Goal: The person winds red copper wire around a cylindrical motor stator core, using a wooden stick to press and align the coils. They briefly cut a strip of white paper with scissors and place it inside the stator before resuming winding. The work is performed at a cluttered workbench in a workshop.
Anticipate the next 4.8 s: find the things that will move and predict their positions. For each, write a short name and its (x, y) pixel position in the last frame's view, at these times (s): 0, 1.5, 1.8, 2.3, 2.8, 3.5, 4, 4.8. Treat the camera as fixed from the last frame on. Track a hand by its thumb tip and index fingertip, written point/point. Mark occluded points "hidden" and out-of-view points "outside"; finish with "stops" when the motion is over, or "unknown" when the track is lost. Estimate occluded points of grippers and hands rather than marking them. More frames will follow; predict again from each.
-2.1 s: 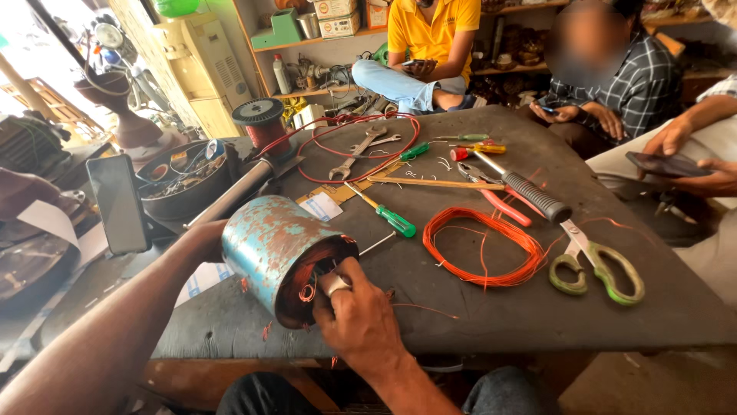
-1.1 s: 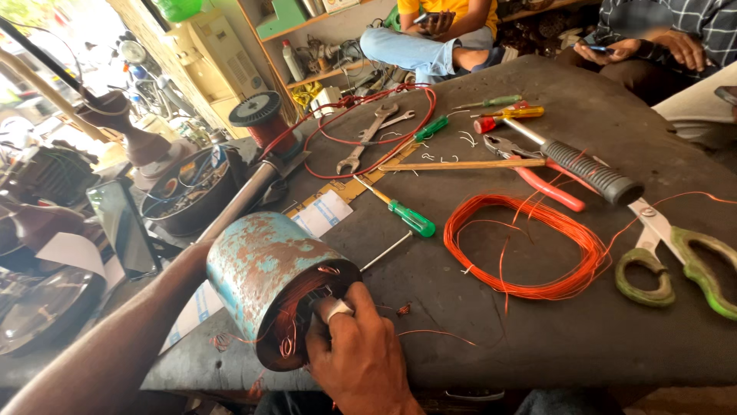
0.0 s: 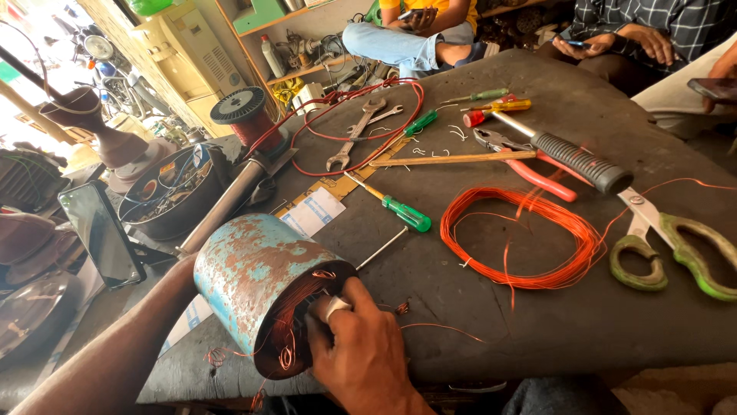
rusty blue motor stator: (272, 292) (276, 293) (278, 296) (284, 288) (276, 296) (286, 275) (261, 274) (253, 281)
left hand: (250, 248)/(266, 246) (254, 248)/(271, 244) (260, 249)/(273, 248) (253, 248)/(269, 235) (241, 258)/(255, 250) (255, 264)/(259, 238) (215, 235)/(220, 219) (199, 270)/(200, 245)
right hand: (310, 326)/(318, 318) (319, 338)/(314, 320) (326, 364)/(328, 343) (332, 341)/(331, 318) (328, 344)/(335, 320) (336, 341)/(329, 317) (320, 357)/(309, 319) (659, 256)/(706, 237)

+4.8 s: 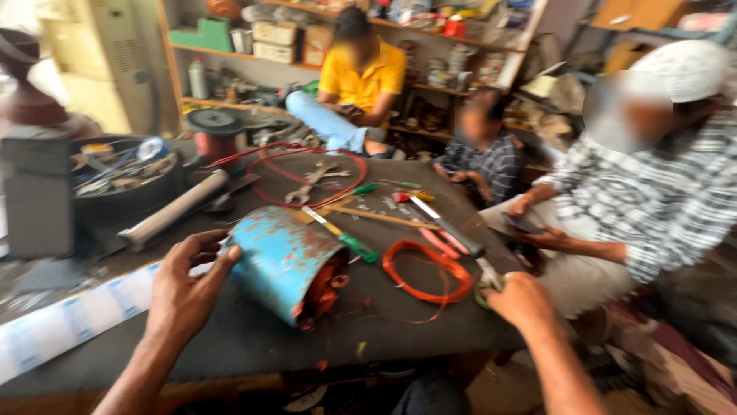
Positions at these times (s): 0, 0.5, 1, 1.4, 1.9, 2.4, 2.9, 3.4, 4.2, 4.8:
green-handled scissors: (489, 279) (355, 337) outside outside outside outside (74, 402) (188, 382) outside (164, 306)
long white paper sheet with blue print: (104, 305) (104, 305) (146, 277) (150, 278) (151, 287) (142, 280) (146, 282) (137, 303) stops
left hand: (236, 250)/(223, 233) outside outside outside outside outside outside outside outside outside

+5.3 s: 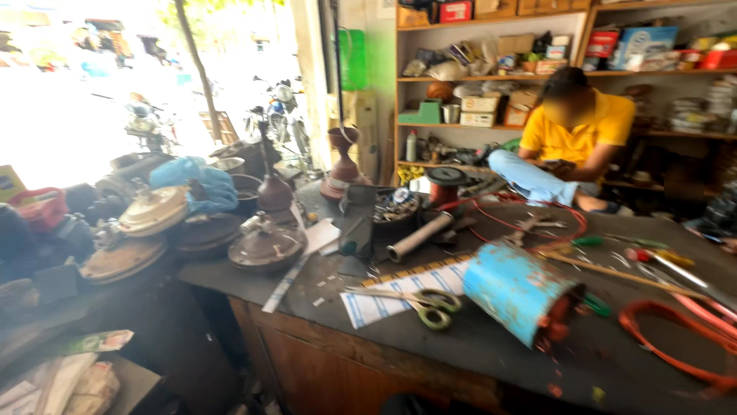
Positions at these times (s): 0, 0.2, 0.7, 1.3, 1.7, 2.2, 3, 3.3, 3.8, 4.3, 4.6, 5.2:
rusty blue motor stator: (521, 293) (521, 293) (521, 293) (521, 293) (521, 293) (521, 293) (521, 293) (521, 293) (526, 314) (520, 310) (509, 314) (517, 306)
small white paper strip: outside outside outside outside outside (614, 403) (648, 385) (628, 382) (637, 379) (628, 376) (571, 376) (544, 335)
left hand: (480, 391)/(476, 372) (517, 403)/(511, 380) outside outside outside (610, 397)/(610, 383) (388, 391)/(380, 398) (537, 292)/(522, 244) (513, 256)/(497, 249) (513, 256)/(503, 262) (486, 262)/(485, 270) (492, 255)/(490, 263)
right hand: (438, 327)/(439, 309) (480, 362)/(480, 337) outside outside outside outside/(613, 402) (659, 397)/(661, 382) (641, 396)/(645, 379) (648, 395)/(656, 378) (645, 394)/(647, 379) (580, 398)/(583, 377) (549, 345)/(556, 346)

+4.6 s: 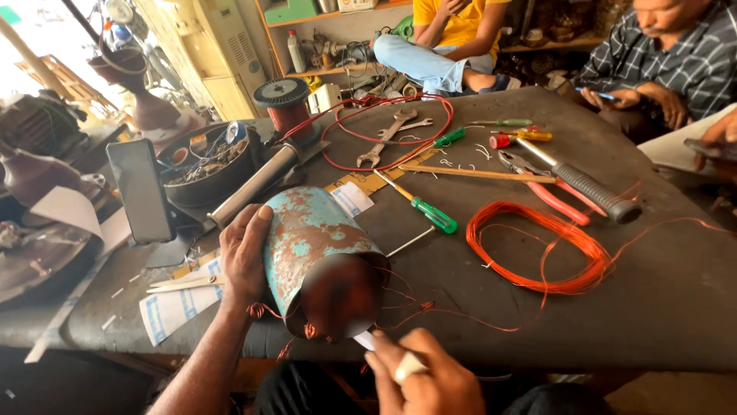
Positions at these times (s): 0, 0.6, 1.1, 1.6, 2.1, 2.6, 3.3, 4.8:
rusty blue motor stator: (324, 262) (327, 253) (328, 252) (330, 254) (330, 253) (333, 250) (328, 250) (307, 263)
small white paper strip: (365, 338) (340, 292) (339, 291) (343, 293) hidden hidden hidden hidden
left hand: (266, 211)/(281, 217) (264, 203)/(278, 209) (260, 203)/(274, 208) (263, 203)/(275, 209) (265, 204)/(278, 217) (299, 201)/(312, 204) (307, 215)/(308, 218) (286, 198)/(288, 207)
right hand: (373, 362)/(377, 335) (344, 303)/(355, 301) (348, 310)/(352, 296) (347, 304)/(354, 294) (346, 305)/(349, 286) (354, 310)/(355, 291) (355, 309)/(362, 298) (367, 340)/(363, 323)

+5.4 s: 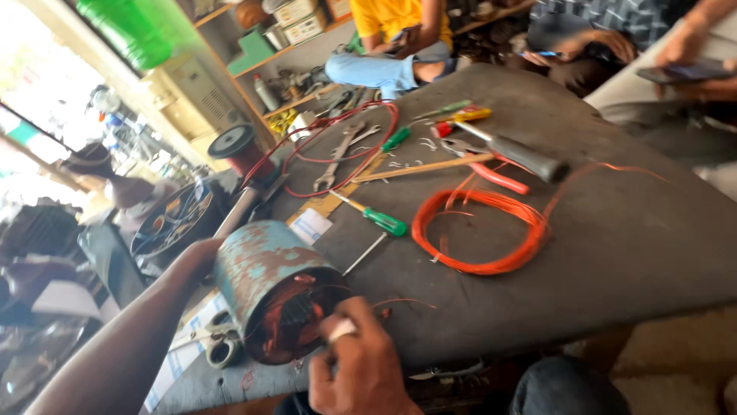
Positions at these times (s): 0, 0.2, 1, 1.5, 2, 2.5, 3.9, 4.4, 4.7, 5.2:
rusty blue motor stator: (280, 289) (290, 290) (307, 287) (269, 277) (265, 276) (265, 275) (267, 277) (271, 276) stops
left hand: (258, 246)/(271, 245) (264, 248)/(279, 247) (274, 254)/(282, 251) (224, 224)/(250, 226) (217, 222)/(244, 226) (219, 217)/(245, 225) (223, 216)/(245, 220) stops
right hand: (328, 351)/(326, 330) (330, 334)/(324, 309) (337, 327)/(337, 296) (324, 307)/(313, 293) (312, 286)/(305, 276) (306, 284)/(317, 272) (295, 292)/(303, 276) (306, 274)/(318, 270) (310, 279)/(320, 269) (315, 276)/(318, 266)

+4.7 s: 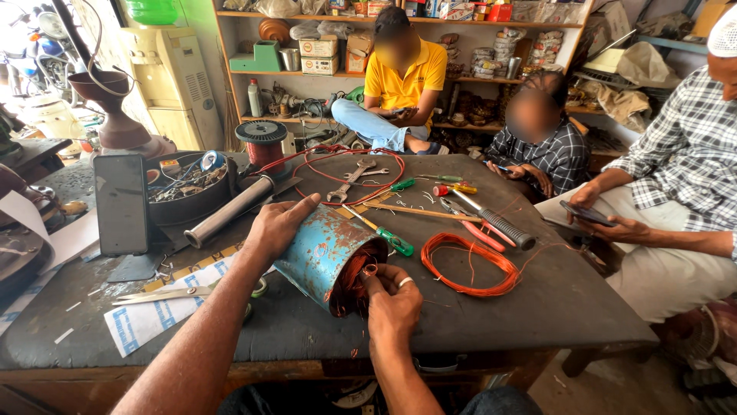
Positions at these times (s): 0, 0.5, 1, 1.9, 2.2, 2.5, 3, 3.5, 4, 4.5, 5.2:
rusty blue motor stator: (329, 258) (329, 260) (330, 260) (333, 259) (328, 264) (324, 266) (350, 246) (333, 255) (338, 246) (341, 248) (343, 234)
green-handled screwdriver: (383, 234) (383, 234) (383, 234) (383, 234) (392, 224) (394, 223) (405, 215) stops
thin metal rod: (395, 255) (395, 255) (395, 255) (395, 255) (398, 252) (398, 233) (410, 222) stops
left hand: (314, 198)/(308, 209) (314, 199)/(309, 210) (315, 200)/(311, 207) (307, 202)/(305, 215) (289, 215)/(301, 222) (287, 215)/(300, 225) (332, 186)/(331, 201) (291, 204)/(301, 215) (299, 192)/(304, 208) (300, 196)/(298, 225) (323, 178)/(312, 195)
right hand: (367, 271)/(372, 266) (369, 270)/(369, 264) (375, 270)/(372, 264) (442, 238)/(446, 231) (398, 259)/(390, 241) (408, 233)/(405, 222) (427, 272)/(424, 250) (423, 307)/(417, 300) (416, 311)/(415, 293) (424, 272)/(423, 270) (404, 311)/(403, 251)

